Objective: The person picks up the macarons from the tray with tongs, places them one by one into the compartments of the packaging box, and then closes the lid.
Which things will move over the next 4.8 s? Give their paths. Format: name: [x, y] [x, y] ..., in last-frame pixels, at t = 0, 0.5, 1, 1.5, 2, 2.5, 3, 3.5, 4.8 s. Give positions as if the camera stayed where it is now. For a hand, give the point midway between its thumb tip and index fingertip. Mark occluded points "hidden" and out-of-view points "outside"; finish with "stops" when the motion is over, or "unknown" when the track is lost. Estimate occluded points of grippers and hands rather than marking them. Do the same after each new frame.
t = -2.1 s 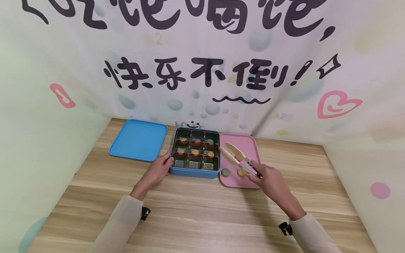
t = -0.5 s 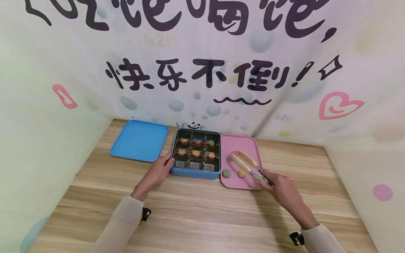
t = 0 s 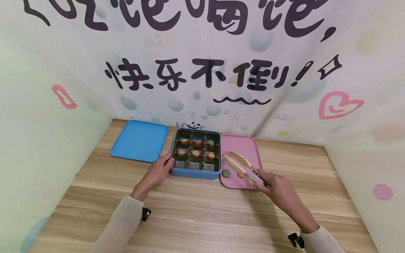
metal tongs with cream tips: [249, 171] [241, 176] [239, 177] [243, 176] [252, 181] [251, 183] [252, 182] [251, 173] [224, 175]
pink macaron: [227, 155] [217, 160] [214, 163] [211, 169] stops
green macaron: [227, 174] [227, 174] [227, 174] [227, 174] [227, 174] [227, 172] [228, 169] [228, 158] [200, 163]
right hand: [254, 177] [247, 181] [244, 182] [248, 180] [257, 184] [257, 187] [258, 185] [256, 178] [229, 180]

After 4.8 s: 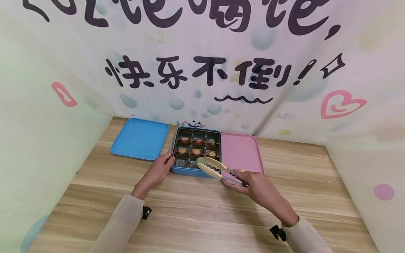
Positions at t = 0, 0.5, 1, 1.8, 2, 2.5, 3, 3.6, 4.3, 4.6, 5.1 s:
metal tongs with cream tips: [225, 174] [225, 174] [231, 171] [258, 178] [261, 180] [266, 184] [267, 184] [260, 177] [241, 170] [232, 169] [218, 170]
yellow-orange macaron: [243, 171] [243, 171] [243, 171] [243, 171] [243, 171] [243, 172] [243, 172] [235, 163] [217, 156] [208, 155] [194, 157]
right hand: [230, 179] [230, 179] [237, 175] [262, 181] [265, 184] [273, 189] [273, 189] [265, 182] [247, 175] [237, 173] [223, 173]

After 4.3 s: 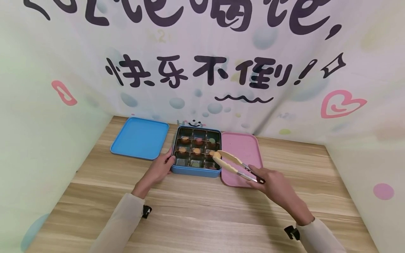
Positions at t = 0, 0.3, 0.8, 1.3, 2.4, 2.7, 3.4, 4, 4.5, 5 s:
metal tongs with cream tips: [241, 169] [232, 168] [218, 169] [211, 168] [209, 169] [211, 169] [235, 164] [270, 160] [282, 163] [282, 166]
yellow-orange macaron: [217, 155] [208, 154] [194, 157] [187, 156] [180, 163] stops
right hand: [247, 174] [237, 173] [223, 172] [216, 173] [214, 173] [216, 173] [238, 167] [268, 168] [279, 172] [281, 174]

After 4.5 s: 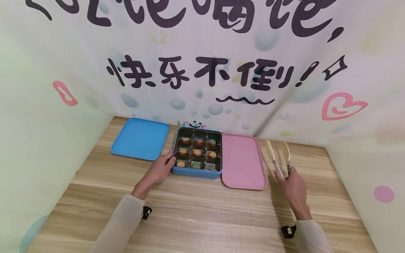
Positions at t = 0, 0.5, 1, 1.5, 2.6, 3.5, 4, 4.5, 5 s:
metal tongs with cream tips: [283, 165] [283, 168] [281, 170] [281, 171] [282, 178] stops
blue square box lid: [140, 139] [140, 139] [140, 139] [140, 139] [140, 139] [140, 139] [140, 139] [139, 140] [135, 148]
left hand: [173, 152] [173, 152] [173, 152] [173, 152] [141, 137] [98, 128] [95, 135] [100, 139] [101, 144]
right hand: [280, 174] [282, 176] [280, 180] [279, 182] [216, 145] [161, 137] [160, 142] [159, 148] [155, 152]

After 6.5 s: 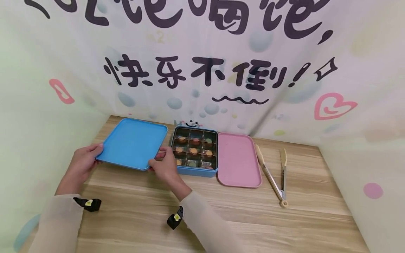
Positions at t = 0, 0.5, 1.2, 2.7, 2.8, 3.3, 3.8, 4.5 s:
blue square box lid: [133, 144] [141, 141] [156, 136] [186, 138] [186, 138] [190, 137] [193, 127] [198, 131]
left hand: [104, 144] [113, 141] [129, 138] [160, 140] [160, 140] [164, 140] [163, 133] [166, 125]
right hand: [153, 155] [164, 150] [182, 143] [211, 143] [212, 142] [216, 141] [220, 135] [227, 133]

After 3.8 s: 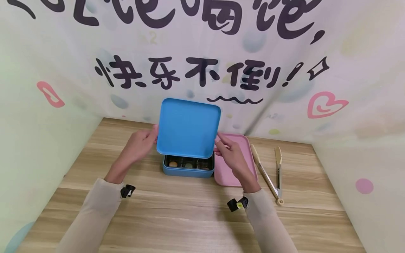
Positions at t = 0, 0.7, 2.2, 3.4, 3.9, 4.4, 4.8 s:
blue square box lid: [189, 129] [193, 132] [191, 136] [191, 144] [190, 147] stops
left hand: [158, 135] [161, 127] [174, 132] [173, 146] [173, 152] stops
right hand: [216, 136] [223, 134] [212, 142] [210, 151] [208, 156] stops

